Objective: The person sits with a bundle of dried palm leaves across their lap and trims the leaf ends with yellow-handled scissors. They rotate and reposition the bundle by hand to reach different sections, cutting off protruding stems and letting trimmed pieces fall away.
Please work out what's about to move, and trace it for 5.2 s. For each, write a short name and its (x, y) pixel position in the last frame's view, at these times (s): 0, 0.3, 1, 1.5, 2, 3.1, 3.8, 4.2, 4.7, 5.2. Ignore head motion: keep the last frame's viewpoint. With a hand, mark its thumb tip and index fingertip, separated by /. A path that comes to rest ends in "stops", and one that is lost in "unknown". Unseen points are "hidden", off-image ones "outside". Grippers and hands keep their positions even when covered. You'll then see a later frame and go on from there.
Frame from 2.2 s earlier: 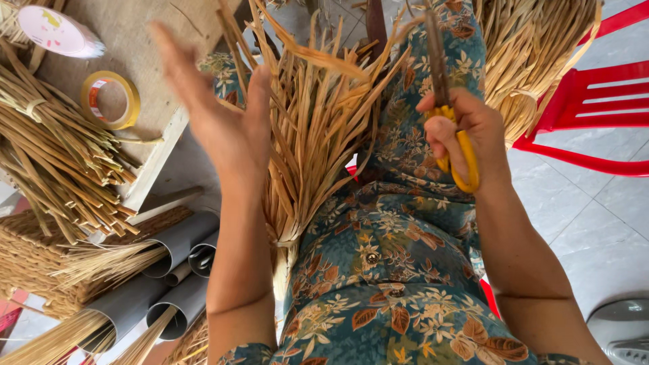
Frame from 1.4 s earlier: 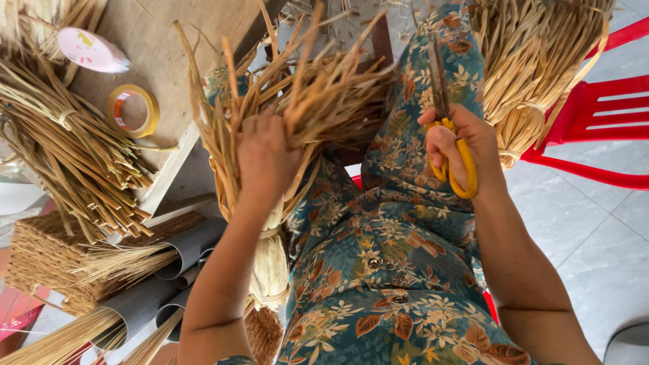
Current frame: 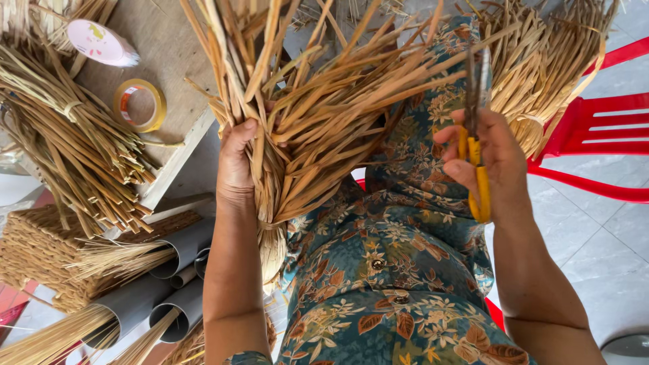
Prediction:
yellow-handled scissors: (473, 137) (420, 168) (429, 150) (427, 118) (483, 114) (377, 174) (436, 137) (450, 129) (461, 138) (412, 163)
tied bundle of dried palm leaves: (289, 137) (285, 130) (289, 128) (300, 132) (308, 132) (263, 126) (277, 128) (278, 128) (277, 131) (278, 134)
left hand: (252, 123)/(259, 101) (238, 126)/(252, 105) (261, 129)/(269, 106) (295, 143)/(302, 124) (298, 138)/(305, 126) (333, 158)/(317, 115) (270, 90)/(270, 74) (256, 86)/(256, 63) (245, 87)/(249, 63) (242, 89)/(249, 69)
right hand: (444, 165)/(458, 118) (402, 192)/(404, 143) (406, 176)/(410, 128) (403, 147)/(408, 103) (457, 131)/(458, 104) (364, 182)/(361, 174) (430, 145)/(417, 131) (449, 136)/(431, 120) (465, 150)/(440, 128) (416, 164)/(392, 166)

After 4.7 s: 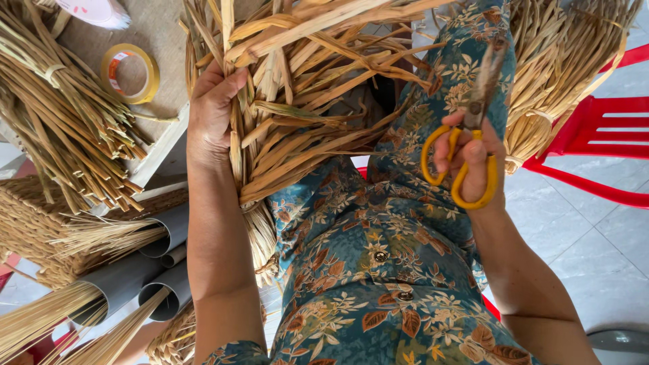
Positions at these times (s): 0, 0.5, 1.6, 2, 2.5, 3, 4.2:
yellow-handled scissors: (472, 132) (417, 154) (377, 139) (395, 128) (432, 120) (424, 140) (401, 154)
tied bundle of dried palm leaves: (279, 112) (279, 115) (257, 118) (240, 110) (250, 103) (252, 90) (250, 94)
left hand: (247, 61)/(252, 35) (244, 63)/(252, 42) (327, 154)/(328, 83) (291, 95)/(295, 38) (280, 94)/(267, 60) (270, 96)/(247, 38) (258, 101)/(235, 43)
right hand: (476, 145)/(450, 120) (422, 155)/(395, 156) (353, 137)/(359, 120) (382, 133)/(381, 119) (420, 128)/(416, 110) (407, 154)/(410, 123) (387, 162)/(386, 142)

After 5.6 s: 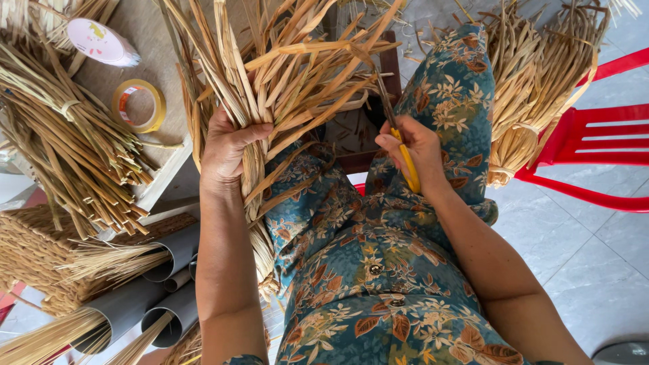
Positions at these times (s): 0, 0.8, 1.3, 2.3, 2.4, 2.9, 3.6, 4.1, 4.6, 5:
yellow-handled scissors: (396, 135) (413, 149) (418, 132) (368, 155) (369, 156) (388, 144) (408, 125) (410, 110) (362, 167) (361, 163)
tied bundle of dried palm leaves: (259, 117) (263, 117) (265, 121) (272, 140) (273, 143) (272, 138) (282, 138) (283, 137) (276, 139) (270, 147)
left hand: (276, 125)/(255, 71) (335, 155)/(318, 88) (331, 140)/(343, 116) (310, 97)/(288, 92) (306, 96)/(285, 90) (308, 78)/(305, 79) (311, 100)/(310, 95) (318, 111)/(314, 106) (328, 97)/(327, 84) (253, 208)/(195, 147)
right hand: (380, 137)/(383, 134) (389, 161)/(407, 137) (397, 139)/(410, 124) (352, 170)/(363, 137) (354, 170)/(365, 138) (371, 162)/(375, 125) (399, 129)/(392, 113) (404, 114)/(393, 103) (347, 174)/(347, 150) (343, 162)/(339, 148)

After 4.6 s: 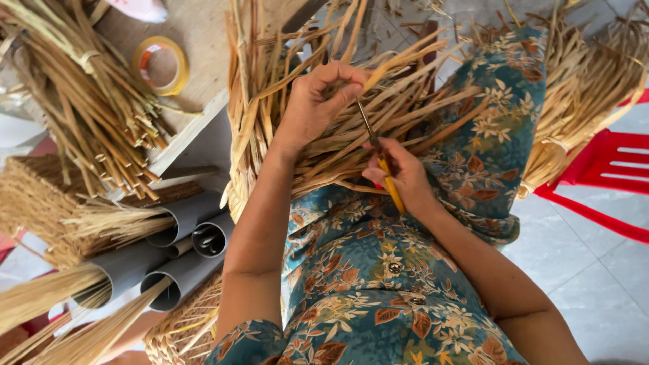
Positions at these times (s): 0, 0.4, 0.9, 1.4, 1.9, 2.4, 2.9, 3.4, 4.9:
yellow-handled scissors: (381, 162) (380, 157) (397, 207) outside outside outside outside outside (402, 111)
tied bundle of dried palm leaves: (299, 122) (291, 128) (195, 122) outside outside outside outside outside (605, 129)
tied bundle of dried palm leaves: (560, 96) (560, 96) (560, 96) (544, 98) (533, 100) (509, 104) (535, 110) (547, 100) (274, 84)
left hand: (360, 85)/(362, 71) (266, 189)/(214, 118) (167, 145)/(173, 127) (553, 175)/(564, 73) (560, 120)/(516, 99) (509, 144)/(451, 113) (560, 134)/(515, 134) (582, 60)/(570, 85) (203, 152)/(223, 118)
right hand: (365, 167)/(368, 142) (362, 154)/(359, 138) (381, 248)/(379, 156) (613, 262)/outside unknown

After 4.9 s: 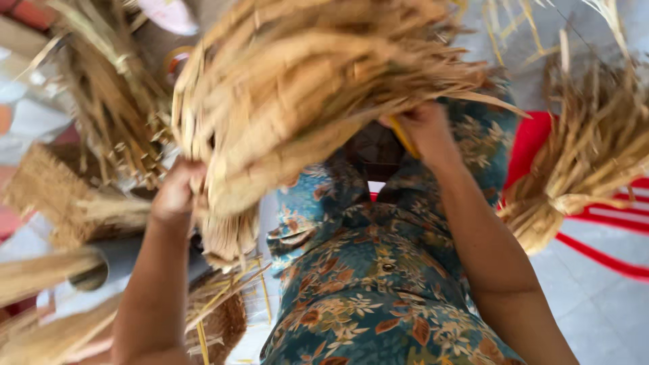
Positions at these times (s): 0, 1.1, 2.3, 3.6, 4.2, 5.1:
yellow-handled scissors: (399, 130) (427, 106) hidden outside (466, 192) (476, 198)
tied bundle of dried palm leaves: (284, 96) (193, 58) (365, 127) (391, 176) (377, 175) (378, 175)
left hand: (212, 150)/(234, 122) (201, 74)/(210, 43) (257, 181)/(273, 125) (381, 123)/(399, 88) (394, 137)/(404, 81) (389, 139)/(399, 81)
right hand: (376, 108)/(377, 88) (407, 94)/(407, 74) (471, 75)/(465, 52) (623, 248)/outside (443, 214)/(472, 169) (462, 206)/(478, 174)

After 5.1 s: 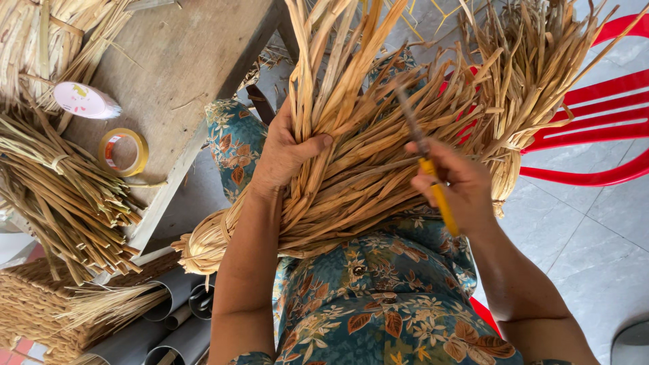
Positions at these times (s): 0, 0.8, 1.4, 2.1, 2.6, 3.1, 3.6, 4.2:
yellow-handled scissors: (427, 164) (441, 152) (401, 166) (412, 162) (429, 148) (392, 119) (411, 120) (403, 118)
left hand: (331, 141)/(319, 87) (315, 123)/(317, 83) (335, 133)/(324, 88) (335, 132)/(324, 91) (288, 114)/(305, 105) (300, 125)/(310, 123) (317, 136)/(326, 105) (324, 137)/(331, 121)
right hand: (418, 176)/(421, 142) (431, 180)/(418, 138) (384, 200)/(396, 145) (392, 181)/(401, 149) (405, 169)/(413, 130) (376, 145)/(391, 95) (388, 146)/(405, 101) (381, 145)/(398, 91)

